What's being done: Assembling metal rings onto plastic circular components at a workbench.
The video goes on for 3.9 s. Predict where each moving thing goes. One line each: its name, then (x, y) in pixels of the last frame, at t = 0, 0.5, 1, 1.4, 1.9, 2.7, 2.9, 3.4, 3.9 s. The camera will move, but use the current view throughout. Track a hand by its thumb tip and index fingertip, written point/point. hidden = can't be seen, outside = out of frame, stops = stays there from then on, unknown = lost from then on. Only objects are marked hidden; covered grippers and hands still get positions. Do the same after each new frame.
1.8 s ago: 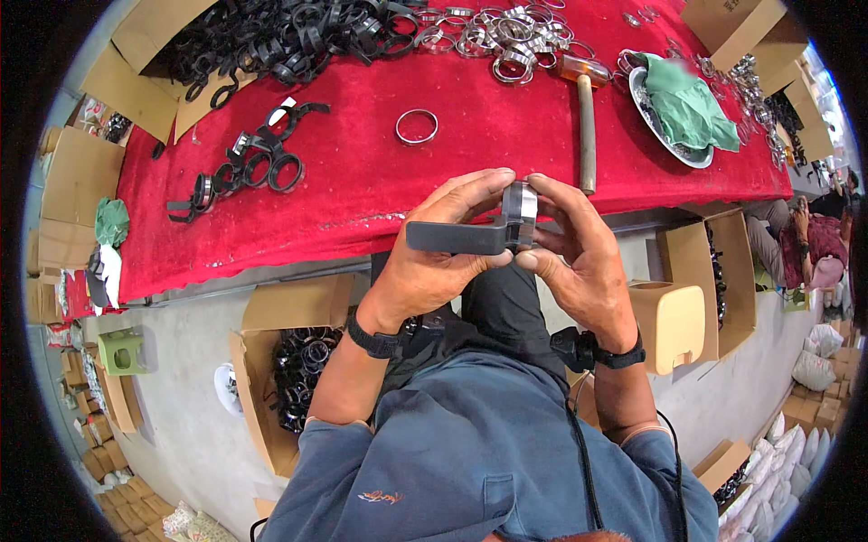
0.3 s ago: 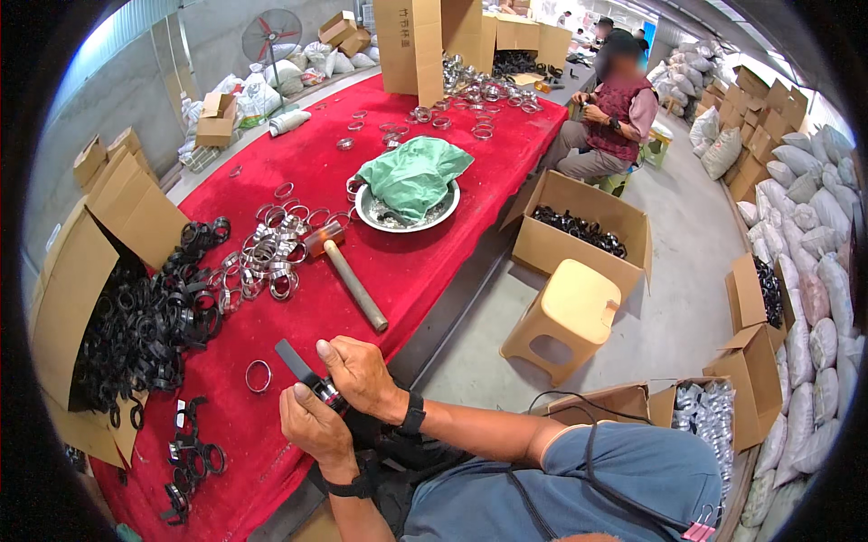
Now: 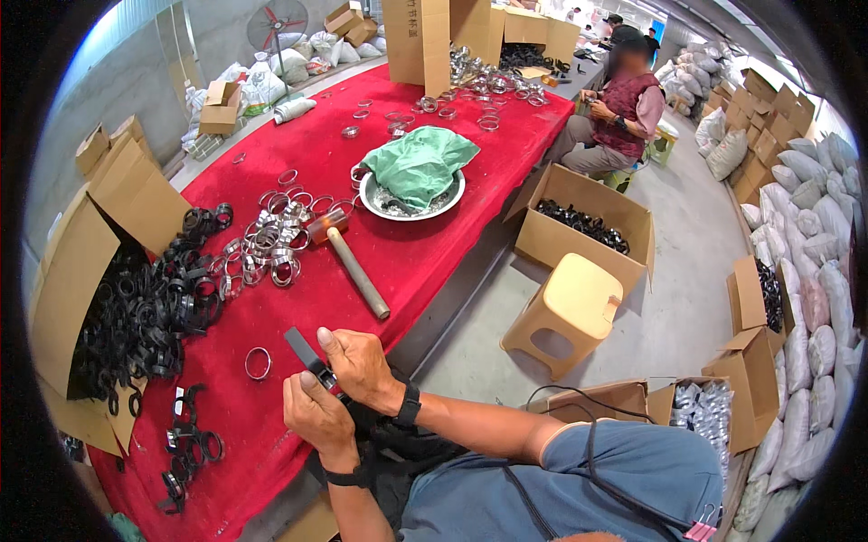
black plastic lever collar with metal band: (320, 374) (324, 371) (352, 346) (345, 343) (352, 344) (357, 359) (351, 350) (254, 401) (141, 465)
left hand: (305, 370)/(315, 386) (302, 364)/(314, 383) (346, 360)/(330, 353) (355, 367)/(341, 363) (367, 364)/(352, 363) (361, 374)/(352, 364) (362, 370)/(345, 353) (266, 415)/(248, 400) (149, 476)/(138, 472)
right hand: (321, 329)/(338, 357) (323, 324)/(340, 354) (360, 277)/(366, 318) (365, 284)/(353, 326) (369, 286)/(356, 322) (370, 298)/(360, 327) (371, 281)/(361, 323) (345, 310)/(342, 338) (345, 318)/(354, 342)

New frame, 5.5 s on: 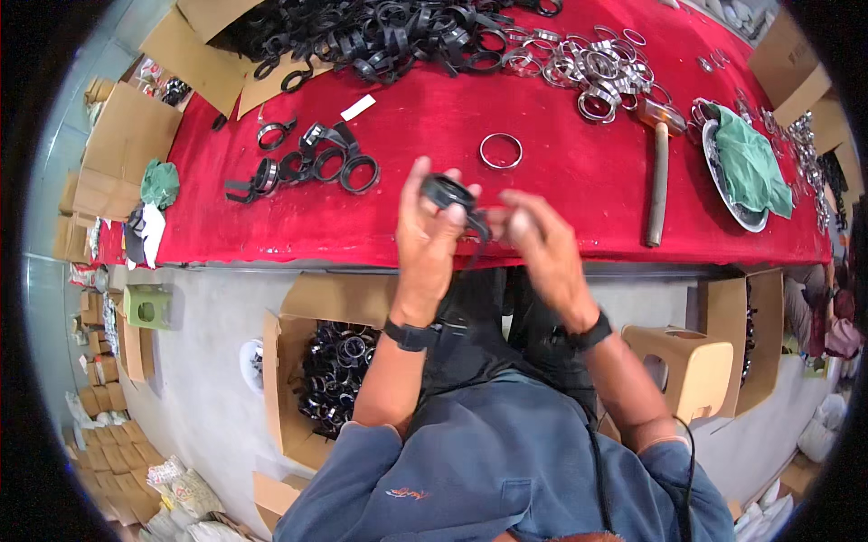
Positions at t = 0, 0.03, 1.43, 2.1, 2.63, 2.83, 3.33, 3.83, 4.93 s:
black plastic lever collar: (449, 198) (434, 194) (517, 282) (527, 281) (526, 286) (534, 287) (571, 281) (571, 285) (582, 253)
silver metal ring: (500, 150) (500, 150) (588, 250) (546, 270) (545, 274) (546, 279) (571, 284) (568, 281) (583, 252)
left hand: (460, 207)/(429, 163) (443, 203)/(415, 164) (494, 300)/(476, 190) (513, 315)/(521, 231) (508, 301)/(536, 237) (511, 316)/(539, 242) (573, 290)/(557, 258) (560, 239)/(530, 266) (579, 276)/(560, 254)
right hand: (502, 220)/(510, 186) (501, 209)/(509, 175) (624, 286)/(588, 179) (536, 307)/(544, 222) (534, 307)/(544, 223) (541, 292)/(549, 230) (610, 236)/(581, 254) (592, 220)/(577, 252) (624, 198)/(597, 225)

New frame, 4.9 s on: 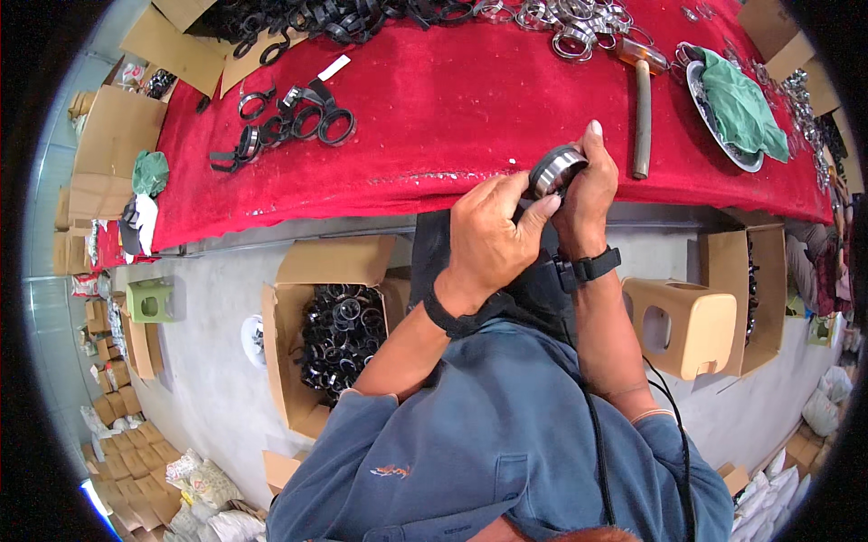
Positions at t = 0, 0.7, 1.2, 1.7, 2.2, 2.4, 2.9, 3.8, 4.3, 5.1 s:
black plastic lever collar: (555, 172) (542, 192) (528, 206) (490, 173) (237, 111) (239, 112) (242, 93) stops
silver metal ring: (557, 173) (547, 193) (521, 182) (495, 171) (278, 116) (240, 112) (242, 93) stops
black plastic lever collar: hidden hidden hidden hidden hidden hidden (369, 10) (433, 70) (483, 145) (502, 208)
silver metal ring: hidden hidden hidden hidden hidden hidden hidden (534, 67) (546, 130) (520, 163)
left hand: (555, 199)/(534, 178) (537, 231)/(521, 190) (532, 231)/(520, 206) (483, 196)/(474, 168) (238, 113)/(235, 109) (242, 107)/(242, 106) (368, 17)/outside (423, 84)/(420, 42) (478, 166)/(483, 116) (500, 247)/(514, 171)
right hand: (600, 123)/(574, 152) (584, 120)/(555, 162) (530, 146)/(547, 176) (535, 132)/(537, 153) (577, 154)/(583, 162) (578, 143)/(582, 152) (523, 77)/(537, 71) (546, 91)/(547, 79) (546, 149)/(538, 104) (545, 156)/(523, 143)

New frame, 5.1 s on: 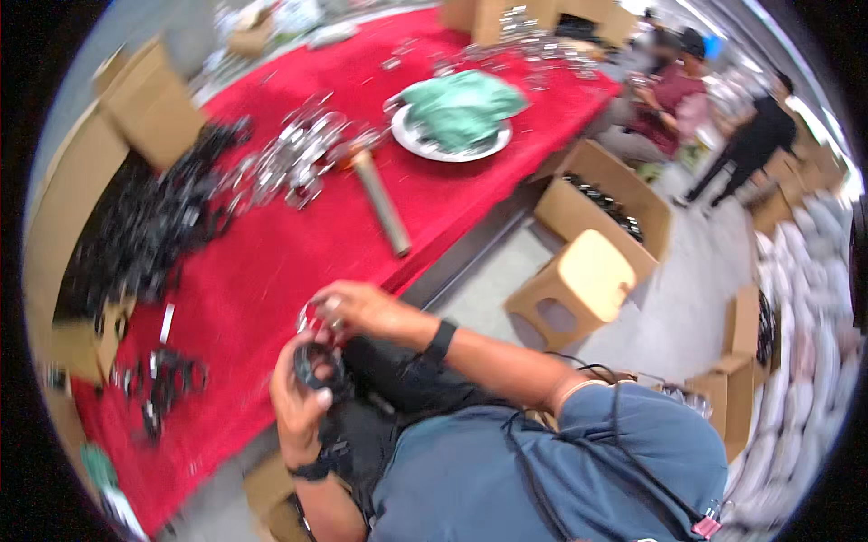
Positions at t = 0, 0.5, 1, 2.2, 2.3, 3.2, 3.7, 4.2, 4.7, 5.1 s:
black plastic lever collar: (317, 367) (375, 364) (288, 348) (296, 369) (297, 372) (313, 377) (327, 368) (334, 371) (300, 366) (334, 361)
silver metal ring: (317, 320) (361, 309) (372, 301) (367, 314) (368, 307) (347, 343) (336, 362) (343, 361) (308, 362) (344, 355)
left hand: (331, 396)/(312, 333) (386, 396)/(370, 335) (285, 379)/(258, 312) (293, 393)/(272, 333) (299, 396)/(273, 337) (338, 408)/(281, 344) (359, 404)/(297, 340) (361, 399)/(303, 342) (338, 385)/(291, 335) (358, 372)/(330, 337)
right hand: (326, 303)/(312, 301) (363, 305)/(349, 288) (421, 296)/(353, 250) (380, 263)/(332, 283) (378, 265)/(333, 293) (369, 372)/(334, 291) (363, 396)/(324, 341) (364, 395)/(332, 343) (338, 385)/(308, 344) (329, 318)/(352, 315)

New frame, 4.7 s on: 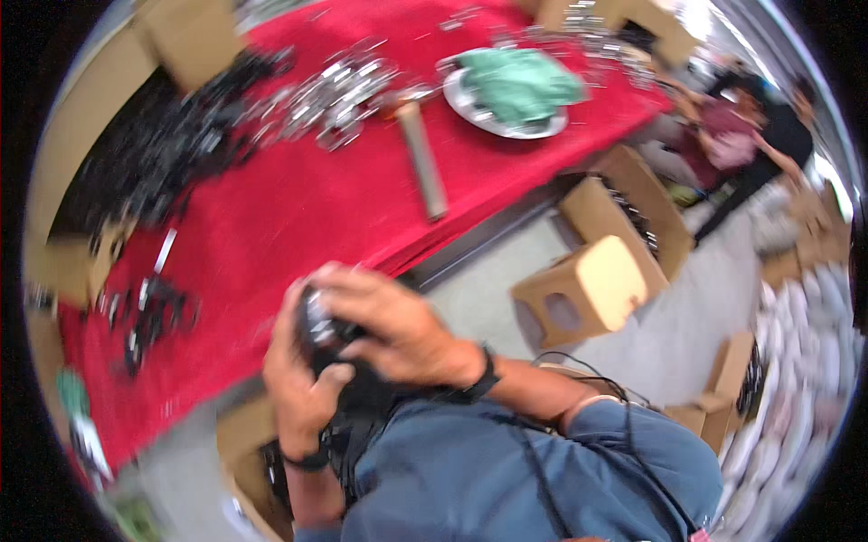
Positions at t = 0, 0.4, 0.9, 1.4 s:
black plastic lever collar: (311, 322) (349, 323) (351, 304) (352, 287)
silver metal ring: (320, 320) (361, 318) (350, 302) (348, 282)
left hand: (350, 351)/(305, 286) (373, 338)/(347, 294) (324, 281)/(329, 311) (318, 256)/(327, 286)
right hand: (348, 350)/(325, 300) (355, 273)/(379, 274) (346, 241)/(372, 269) (348, 214)/(365, 249)

